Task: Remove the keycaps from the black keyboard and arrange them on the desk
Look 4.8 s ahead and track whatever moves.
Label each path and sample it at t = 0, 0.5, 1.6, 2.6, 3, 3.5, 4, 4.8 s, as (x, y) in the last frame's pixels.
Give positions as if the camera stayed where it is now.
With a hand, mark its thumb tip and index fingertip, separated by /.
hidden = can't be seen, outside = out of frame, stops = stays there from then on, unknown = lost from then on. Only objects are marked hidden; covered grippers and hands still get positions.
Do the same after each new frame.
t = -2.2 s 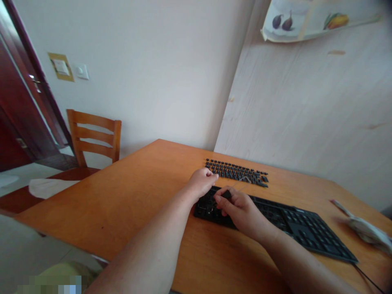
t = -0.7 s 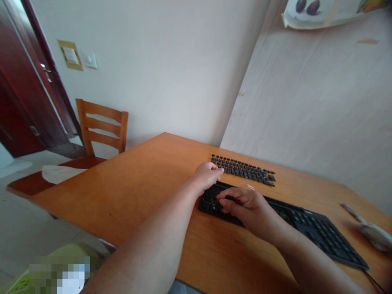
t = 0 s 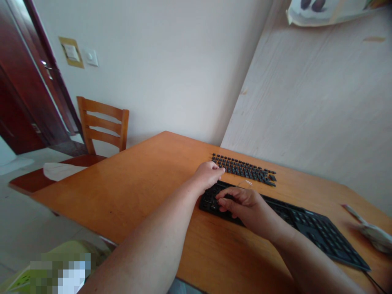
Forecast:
wire keycap puller with black handle: (230, 196) (226, 198) (229, 193) (257, 178) (257, 177) (256, 177) (261, 176) (251, 180)
left hand: (225, 170)/(221, 175) (226, 171)/(221, 176) (227, 174)/(222, 178) (235, 180)/(239, 179) (235, 180)/(235, 176) (234, 179)/(233, 175) (232, 180)/(233, 175) (235, 178)/(234, 171)
right hand: (221, 201)/(217, 201) (218, 203)/(213, 204) (220, 194)/(221, 200) (246, 174)/(244, 178) (246, 174)/(244, 175) (246, 176)/(242, 174) (254, 172)/(249, 174) (240, 181)/(238, 173)

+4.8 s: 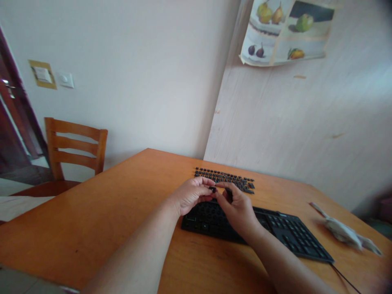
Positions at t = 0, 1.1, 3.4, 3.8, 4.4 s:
wire keycap puller with black handle: (228, 193) (219, 185) (239, 187) (251, 196) (242, 198)
small black keycap: (213, 189) (210, 188) (204, 188) stops
left hand: (214, 192)/(214, 186) (196, 177)/(195, 181) (193, 179)/(192, 182) (198, 182)/(196, 184) (199, 162)/(199, 168)
right hand: (219, 194)/(217, 187) (213, 190)/(212, 188) (234, 178)/(230, 183) (246, 190)/(240, 191) (235, 198)/(229, 194)

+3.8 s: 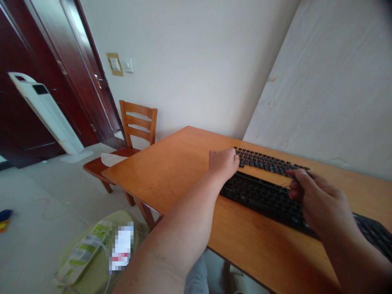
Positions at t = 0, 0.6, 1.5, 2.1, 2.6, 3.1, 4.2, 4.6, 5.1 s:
wire keycap puller with black handle: (304, 178) (292, 177) (268, 191) (260, 190) stops
left hand: (237, 156)/(235, 159) (243, 135)/(241, 142) (243, 157)/(240, 165) (244, 159)/(240, 165) stops
right hand: (299, 170)/(288, 172) (283, 176)/(274, 171) (255, 190)/(250, 192) (248, 190)/(243, 193) (247, 190)/(243, 194) (249, 190)/(246, 194) (247, 191)/(243, 195) (245, 187)/(247, 193) (245, 189)/(247, 195)

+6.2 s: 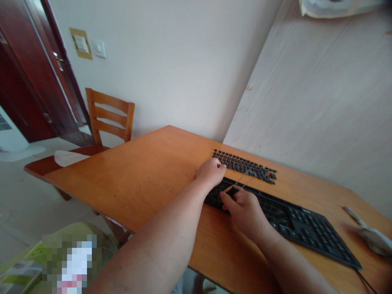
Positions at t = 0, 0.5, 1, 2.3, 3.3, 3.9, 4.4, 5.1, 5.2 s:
wire keycap puller with black handle: (233, 191) (257, 184) (268, 182) (274, 179) (266, 182) (269, 180) (252, 185) (243, 168) (240, 167)
small black keycap: hidden (236, 185) (245, 178) (249, 180) (248, 178) (245, 178) (244, 182) (234, 170) (232, 169)
left hand: (225, 166)/(222, 170) (229, 164)/(227, 169) (247, 178)/(249, 178) (249, 179)/(250, 179) (248, 182)/(250, 182) (246, 181)/(245, 178) (248, 181)/(245, 179) (211, 148)/(209, 150) (210, 149)/(208, 150)
right hand: (222, 192)/(224, 202) (241, 180)/(240, 186) (255, 176)/(250, 178) (261, 175)/(255, 176) (256, 177)/(249, 177) (262, 178)/(256, 172) (246, 185)/(242, 179) (238, 173)/(237, 171) (234, 173)/(234, 170)

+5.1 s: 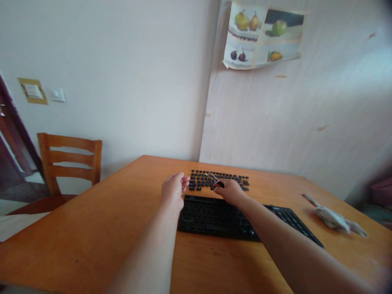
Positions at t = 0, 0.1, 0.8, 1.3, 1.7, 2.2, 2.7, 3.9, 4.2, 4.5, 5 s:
wire keycap puller with black handle: (219, 184) (217, 183) (211, 185) (211, 185) (212, 181) (229, 186) (239, 203) (234, 215) (232, 215) stops
small black keycap: (212, 188) (210, 187) (204, 189) (204, 189) (205, 189) (205, 189) (205, 189) (205, 189) (205, 189) hidden hidden
left hand: (185, 174)/(184, 176) (184, 175)/(183, 176) (187, 174)/(186, 177) (188, 175)/(187, 177) (188, 174)/(187, 177) (197, 178)/(197, 182) (201, 181)/(199, 185) (206, 184)/(203, 187) (208, 187)/(206, 191) (211, 189)/(209, 192) (214, 192)/(213, 194)
right hand: (216, 190)/(215, 188) (213, 191)/(213, 188) (208, 192)/(207, 190) (208, 192)/(207, 190) (207, 185)/(209, 186) (223, 184)/(218, 193) (230, 203)/(227, 208) (228, 223)/(226, 224) (227, 222)/(227, 225) (225, 222)/(225, 225) (223, 222)/(225, 227)

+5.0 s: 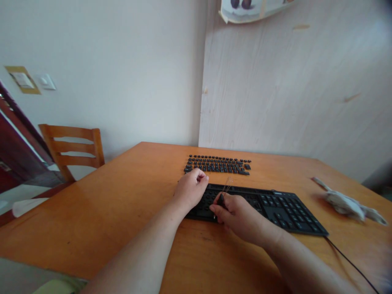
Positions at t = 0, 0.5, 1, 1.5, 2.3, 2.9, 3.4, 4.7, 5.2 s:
wire keycap puller with black handle: (221, 200) (222, 203) (228, 201) (230, 200) (245, 188) (247, 184) (251, 182) stops
long black spacebar keycap: (205, 214) (205, 214) (207, 213) (208, 213) (218, 196) (218, 191) (220, 187) (219, 173) (219, 173)
left hand: (207, 178)/(206, 180) (208, 180)/(208, 182) (209, 181)/(209, 185) (208, 181)/(207, 185) (225, 188)/(221, 187) (224, 187)/(217, 190) (216, 176)/(212, 180) (208, 173)/(209, 170) (208, 175)/(209, 169)
right hand: (213, 208)/(215, 213) (212, 209)/(216, 215) (214, 200)/(221, 214) (217, 197)/(223, 208) (230, 184)/(231, 194) (236, 176)/(232, 189) (240, 174)/(238, 186) (237, 178)/(233, 175) (237, 178)/(233, 173)

